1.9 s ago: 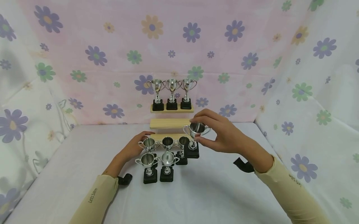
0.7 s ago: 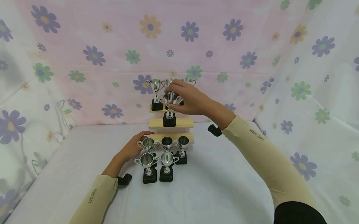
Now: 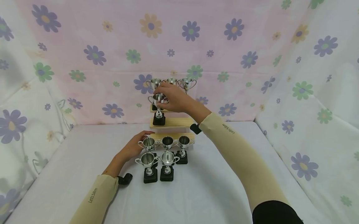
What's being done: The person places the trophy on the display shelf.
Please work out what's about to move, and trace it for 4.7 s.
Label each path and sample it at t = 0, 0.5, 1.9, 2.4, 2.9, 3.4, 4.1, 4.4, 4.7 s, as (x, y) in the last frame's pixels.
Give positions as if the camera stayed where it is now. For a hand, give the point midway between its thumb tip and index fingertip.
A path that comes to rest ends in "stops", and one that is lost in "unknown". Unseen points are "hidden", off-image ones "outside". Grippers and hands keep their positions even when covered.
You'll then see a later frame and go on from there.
small silver trophy with black base: (183, 150) (183, 150) (183, 150) (183, 150) (183, 150) (184, 149) (185, 148) (186, 146) (186, 141)
right hand: (151, 99) (149, 101) (163, 103) (175, 119) (178, 134) (178, 142) (179, 140) (180, 138) (181, 133)

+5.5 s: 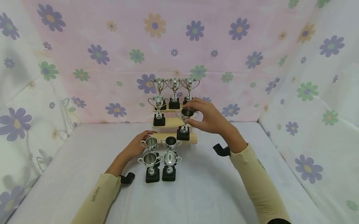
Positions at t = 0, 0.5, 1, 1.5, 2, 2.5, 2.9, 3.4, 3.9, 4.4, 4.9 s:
small silver trophy with black base: (185, 124) (183, 113) (179, 109) (175, 109) stops
right hand: (180, 115) (178, 103) (173, 99) (169, 99) (167, 99) (168, 98) (171, 101) (174, 120) (169, 134) (166, 141) (166, 142)

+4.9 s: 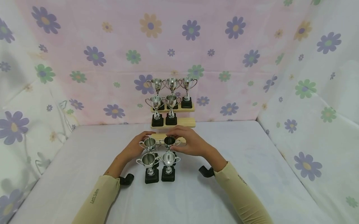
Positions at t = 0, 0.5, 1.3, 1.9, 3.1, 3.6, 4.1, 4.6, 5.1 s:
small silver trophy with black base: (169, 148) (171, 147) (179, 138) (190, 126) (191, 108) (189, 110) stops
right hand: (165, 142) (166, 140) (175, 129) (189, 115) (188, 97) (185, 98) (183, 98) (183, 98) (187, 96)

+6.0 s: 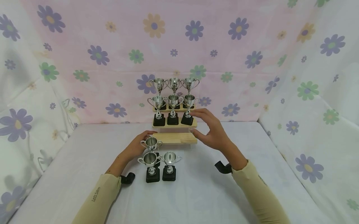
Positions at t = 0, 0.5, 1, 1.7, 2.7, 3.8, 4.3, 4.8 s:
small silver trophy with black base: (169, 166) (169, 166) (169, 166) (169, 166) (173, 155) (167, 130) (162, 128) (160, 128)
right hand: (186, 122) (172, 144) (164, 158) (163, 158) (170, 148) (163, 121) (157, 117) (155, 118)

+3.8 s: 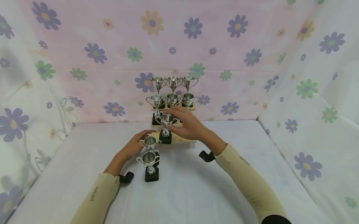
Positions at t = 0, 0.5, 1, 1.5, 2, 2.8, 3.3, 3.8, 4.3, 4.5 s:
small silver trophy with black base: (166, 129) (161, 127) stops
right hand: (162, 120) (155, 116) (153, 117) (154, 117) (154, 116) (148, 138) (146, 142) (146, 142) (149, 140) (151, 138)

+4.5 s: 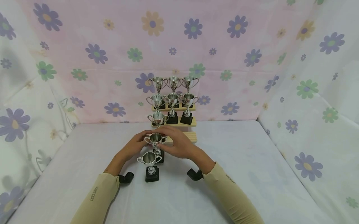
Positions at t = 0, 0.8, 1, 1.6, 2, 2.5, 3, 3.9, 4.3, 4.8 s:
small silver trophy with black base: (157, 147) (168, 137) (170, 135) (176, 125) (178, 122) (175, 125) stops
right hand: (151, 139) (163, 127) (166, 124) (172, 115) (175, 112) (173, 115) (171, 116) (172, 115) (161, 125) (142, 157)

